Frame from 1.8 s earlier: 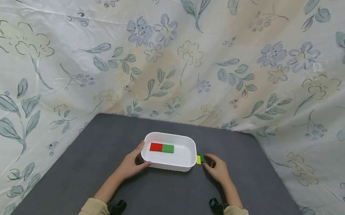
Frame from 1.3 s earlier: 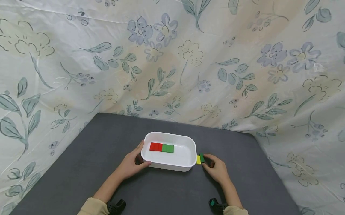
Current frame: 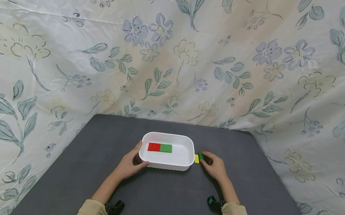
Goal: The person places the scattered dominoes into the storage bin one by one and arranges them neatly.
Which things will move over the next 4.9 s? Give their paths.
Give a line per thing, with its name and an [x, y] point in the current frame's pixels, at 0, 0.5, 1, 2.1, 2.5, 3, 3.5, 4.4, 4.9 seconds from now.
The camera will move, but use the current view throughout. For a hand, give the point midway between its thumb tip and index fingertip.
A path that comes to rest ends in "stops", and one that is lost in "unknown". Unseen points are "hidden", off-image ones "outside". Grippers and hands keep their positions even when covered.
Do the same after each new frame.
dark green domino: [201, 156] [203, 155] [203, 151] [193, 145] [185, 145] [180, 145] [175, 146] stops
right hand: [202, 157] [204, 156] [204, 153] [195, 147] [187, 147] [181, 147] [176, 148] stops

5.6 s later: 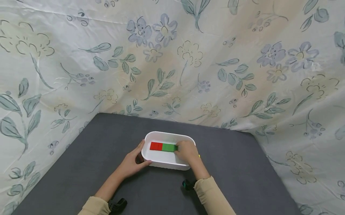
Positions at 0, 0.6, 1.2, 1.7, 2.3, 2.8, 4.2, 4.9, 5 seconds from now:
right hand: [177, 150] [176, 145] [187, 145] [198, 150] [206, 154] [206, 158] [202, 160] stops

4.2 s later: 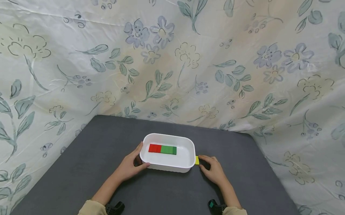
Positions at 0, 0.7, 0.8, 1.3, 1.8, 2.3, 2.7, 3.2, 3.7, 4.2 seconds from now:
yellow domino: [197, 160] [197, 161] [197, 161] [198, 161] [200, 160] [201, 156] [200, 153] [187, 148] [178, 149] [176, 152]
right hand: [200, 161] [198, 161] [198, 161] [199, 162] [202, 162] [204, 158] [202, 155] [190, 151] [180, 151] [178, 153]

